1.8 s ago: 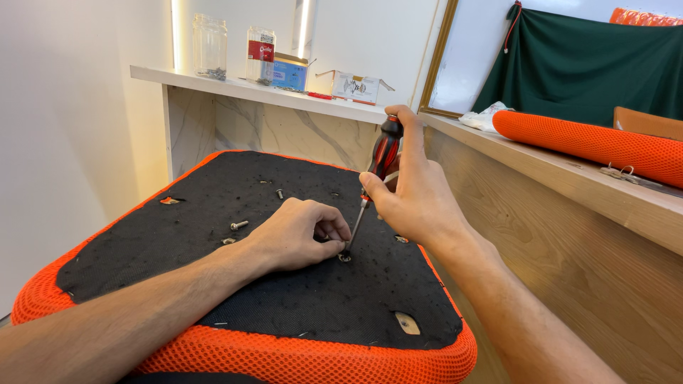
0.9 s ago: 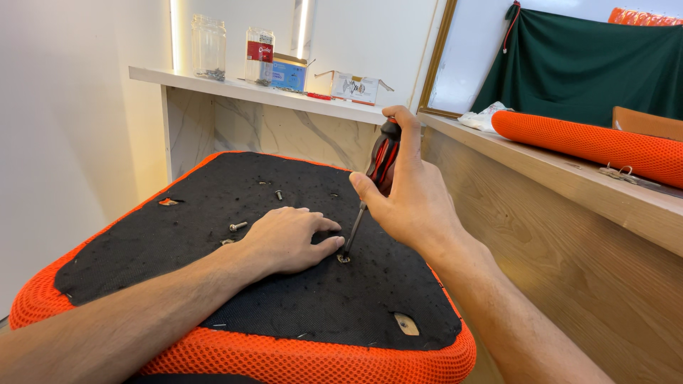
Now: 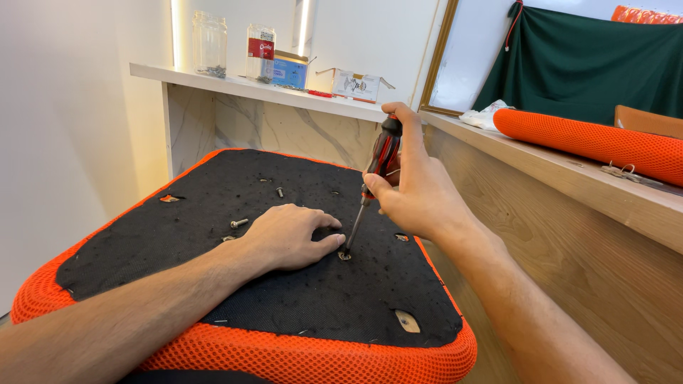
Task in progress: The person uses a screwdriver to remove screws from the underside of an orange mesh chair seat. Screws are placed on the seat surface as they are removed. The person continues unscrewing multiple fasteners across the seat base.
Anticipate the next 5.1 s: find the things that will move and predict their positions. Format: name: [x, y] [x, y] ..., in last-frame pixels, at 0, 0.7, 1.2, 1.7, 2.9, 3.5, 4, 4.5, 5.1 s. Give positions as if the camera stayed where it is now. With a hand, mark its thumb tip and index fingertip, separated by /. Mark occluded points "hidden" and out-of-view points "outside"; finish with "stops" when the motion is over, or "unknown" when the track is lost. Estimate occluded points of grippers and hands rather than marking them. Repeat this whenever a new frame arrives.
right hand: [364, 178]/[389, 106] [360, 178]/[385, 106] [357, 179]/[392, 108] [357, 177]/[384, 101] [361, 178]/[391, 103] [371, 171]/[403, 110] [364, 170]/[392, 107] [367, 179]/[400, 118] [363, 178]/[386, 106]

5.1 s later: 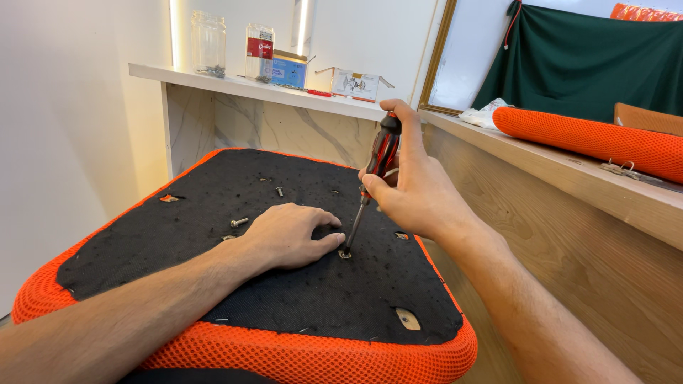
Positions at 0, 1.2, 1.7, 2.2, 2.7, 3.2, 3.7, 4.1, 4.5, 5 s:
left hand: [339, 241]/[334, 228] [336, 239]/[332, 225] [336, 239]/[333, 225] [340, 240]/[342, 210] [332, 252]/[354, 224] [327, 250]/[351, 229] [323, 246]/[345, 232] stops
right hand: [363, 176]/[386, 104] [363, 167]/[389, 101] [366, 185]/[400, 110] [358, 173]/[388, 98] [368, 176]/[401, 110] [367, 177]/[402, 109] [374, 174]/[403, 108] [374, 181]/[403, 108] [375, 176]/[407, 106] [370, 181]/[408, 111]

